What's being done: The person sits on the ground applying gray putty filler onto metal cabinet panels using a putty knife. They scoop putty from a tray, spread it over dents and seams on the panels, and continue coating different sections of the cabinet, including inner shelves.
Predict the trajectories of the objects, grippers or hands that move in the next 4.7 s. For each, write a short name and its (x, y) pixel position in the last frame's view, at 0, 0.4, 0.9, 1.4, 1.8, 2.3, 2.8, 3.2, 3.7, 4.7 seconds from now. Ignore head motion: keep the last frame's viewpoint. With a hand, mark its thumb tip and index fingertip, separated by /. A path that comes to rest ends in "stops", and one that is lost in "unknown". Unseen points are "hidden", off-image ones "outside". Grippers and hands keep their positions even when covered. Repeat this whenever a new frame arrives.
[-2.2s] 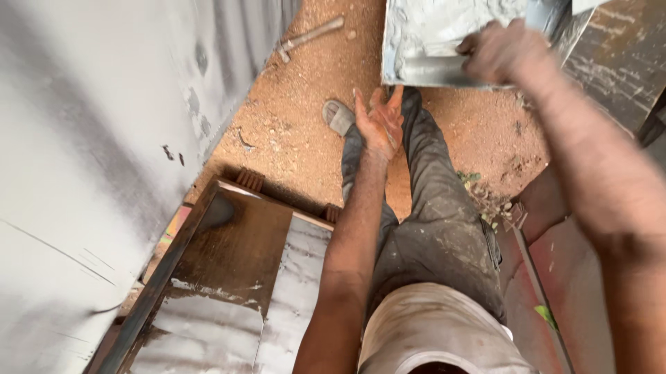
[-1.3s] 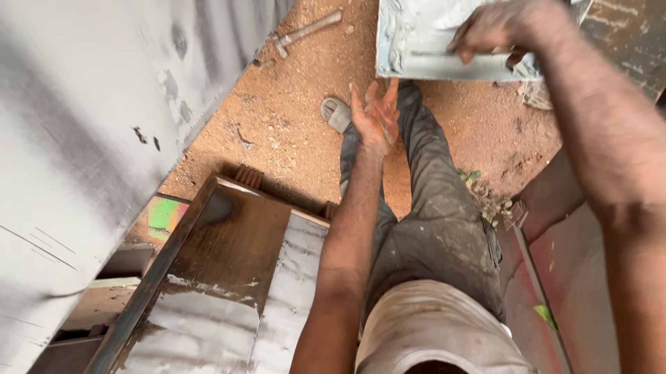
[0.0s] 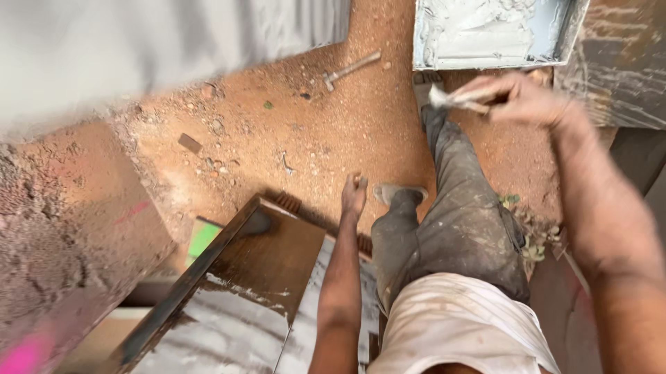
wide putty knife: (458, 100) (331, 220) (240, 244) (257, 251) (235, 275) (227, 260) (216, 256) (223, 268) (281, 301) (202, 258)
putty-coated metal cabinet door: (237, 306) (237, 306) (237, 306) (237, 306) (261, 333) (248, 334) (246, 328) (251, 318) (253, 306) (253, 318)
left hand: (370, 168)/(363, 160) (309, 251)/(306, 246) (301, 294)/(300, 301) (301, 324)/(300, 331) (312, 346)/(298, 352) (299, 354)/(280, 354) (297, 343)/(277, 342) (293, 354)/(283, 337) (284, 364)/(290, 340) (284, 363)/(288, 339)
right hand: (484, 124)/(458, 102) (363, 231)/(333, 220) (258, 238)/(233, 239) (269, 237)/(264, 256) (251, 268)/(244, 290) (257, 252)/(236, 257) (232, 251)/(207, 256) (237, 271)/(214, 274) (300, 315)/(269, 308) (212, 258)/(190, 260)

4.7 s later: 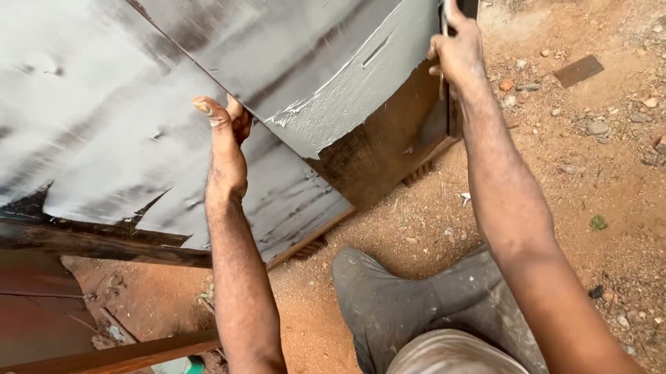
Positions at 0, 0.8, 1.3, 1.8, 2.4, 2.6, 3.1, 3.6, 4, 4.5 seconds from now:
wide putty knife: (444, 26) (320, 129) (364, 156) (404, 118) (383, 140) (433, 100) (370, 149) (318, 195) (417, 138) (413, 88)
putty-coated metal cabinet door: (317, 78) (347, 93) (350, 91) (306, 80) (282, 84) (284, 85) (295, 96) (342, 116) (288, 89) (279, 96)
left hand: (198, 109)/(241, 125) (202, 116)/(237, 131) (174, 112)/(230, 69) (158, 125)/(230, 91) (140, 135)/(212, 75) (150, 143)/(215, 80) (167, 142)/(211, 89) (182, 144)/(218, 80) (169, 152)/(191, 88) (172, 157)/(180, 98)
right hand: (435, 44)/(452, 3) (322, 165)/(322, 124) (368, 179)/(360, 140) (404, 142)/(384, 124) (388, 167)/(388, 136) (421, 129)/(433, 98) (349, 171)/(367, 128) (300, 211)/(313, 175) (402, 155)/(416, 124) (408, 123)/(416, 97)

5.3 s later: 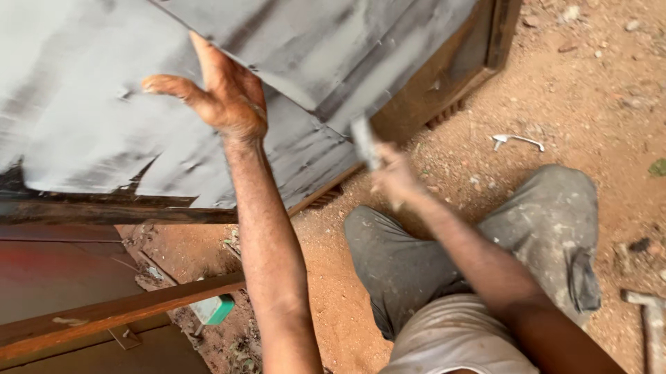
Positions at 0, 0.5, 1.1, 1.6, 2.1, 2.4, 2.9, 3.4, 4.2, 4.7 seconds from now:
wide putty knife: (367, 148) (475, 40) (399, 110) (345, 152) (412, 149) (430, 120) (280, 115) (475, 98) (397, 101) (343, 172)
putty-coated metal cabinet door: (343, 52) (293, 13) (296, 41) (326, 78) (355, 87) (373, 73) (386, 71) (323, 68) (290, 58) (337, 101)
left hand: (179, 74)/(153, 42) (199, 67)/(115, 87) (199, 80)/(114, 105) (200, 76)/(113, 111) (183, 124)/(136, 62) (156, 97)/(212, 16) (118, 60)/(182, 30) (134, 120)/(173, 46) (164, 128)/(145, 84) (143, 99)/(184, 19)
right hand: (372, 171)/(362, 135) (464, 72)/(481, 19) (379, 128)/(412, 82) (317, 157)/(355, 120) (414, 144)/(413, 135) (419, 144)/(418, 121) (289, 154)/(282, 103) (459, 122)/(478, 81) (397, 129)/(400, 87) (350, 194)/(344, 166)

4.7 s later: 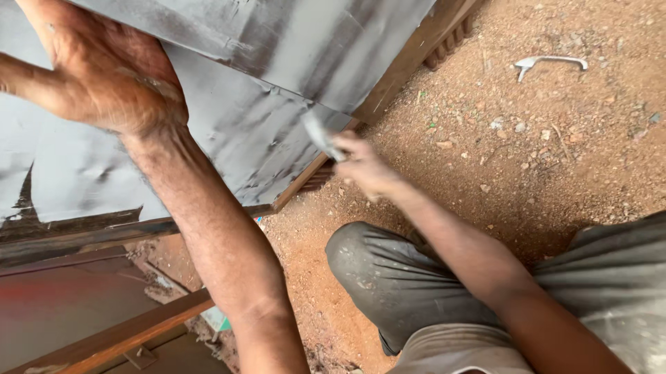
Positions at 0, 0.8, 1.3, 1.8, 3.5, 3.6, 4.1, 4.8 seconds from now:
wide putty knife: (327, 140) outside (410, 18) outside hidden outside (326, 130) (454, 41)
putty-coated metal cabinet door: (291, 44) outside outside outside (254, 21) (252, 17) (242, 24) outside
left hand: outside (132, 152)/(95, 90) (216, 134)/(242, 79) (217, 129)/(258, 84) (228, 140)/(263, 88) (228, 138)/(263, 87) (216, 131)/(257, 85) (224, 136)/(242, 75)
right hand: (340, 166)/(328, 133) (426, 37)/outside (420, 66)/(416, 16) (441, 11)/outside unknown

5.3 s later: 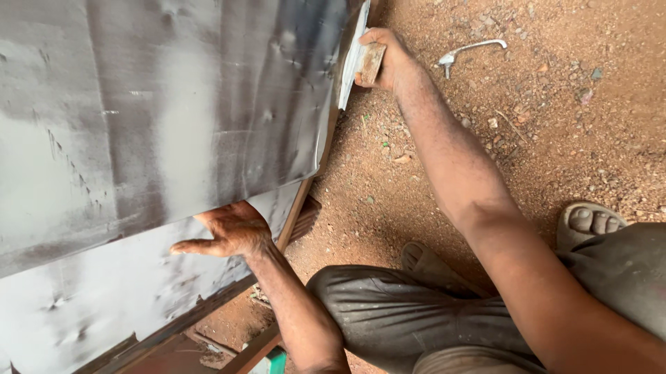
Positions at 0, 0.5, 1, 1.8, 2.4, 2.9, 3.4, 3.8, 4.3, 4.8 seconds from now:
wide putty knife: (359, 58) (340, 64) (364, 69) (335, 183) (347, 111) (357, 54) (343, 65) (334, 121) (325, 189) (388, 116)
putty-coated metal cabinet door: (166, 114) (177, 124) (183, 138) (183, 150) (191, 141) (202, 148) (203, 144) (206, 143) (205, 150) (202, 147)
left hand: (178, 253)/(175, 186) (176, 257)/(176, 184) (178, 235)/(177, 190) (174, 258)/(191, 179) (185, 245)/(181, 202) (182, 253)/(186, 189) (182, 252)/(186, 191) (179, 250)/(181, 191) (181, 242)/(161, 213) (189, 234)/(165, 236)
right hand: (358, 36)/(357, 36) (340, 37)/(341, 35) (358, 107)/(366, 64) (318, 205)/(318, 161) (386, 30)/(387, 12) (367, 44)/(371, 53) (362, 102)/(350, 76) (348, 150)/(330, 122) (334, 213)/(311, 190) (399, 112)/(384, 102)

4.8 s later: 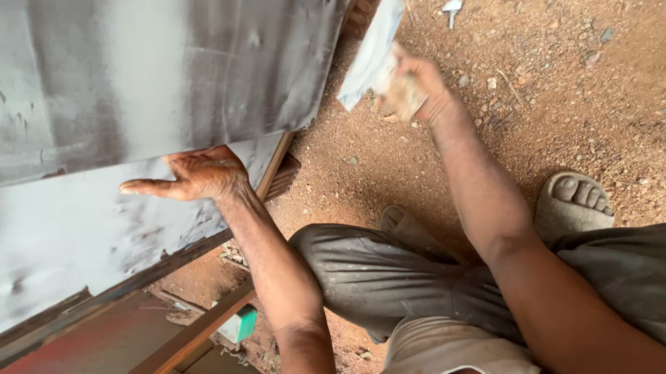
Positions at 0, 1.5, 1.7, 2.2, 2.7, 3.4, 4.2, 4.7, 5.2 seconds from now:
wide putty knife: (380, 64) (379, 91) (351, 128) (297, 129) (310, 128) (351, 140) (401, 5) (360, 8) (313, 60)
putty-coated metal cabinet door: (161, 78) (177, 63) (176, 89) (169, 112) (165, 116) (135, 96) (20, 23) stops
left hand: (146, 180)/(118, 182) (131, 190)/(111, 172) (147, 167)/(111, 188) (156, 178)/(115, 179) (148, 188)/(118, 163) (164, 168)/(151, 136) (412, 71)/(421, 67) (377, 64)/(389, 73) (335, 111)/(358, 117)
right hand: (393, 61)/(377, 49) (384, 98)/(370, 64) (360, 147)/(334, 108) (302, 159)/(290, 113) (317, 149)/(296, 111) (359, 149)/(340, 120) (437, 33)/outside (429, 7)/outside outside

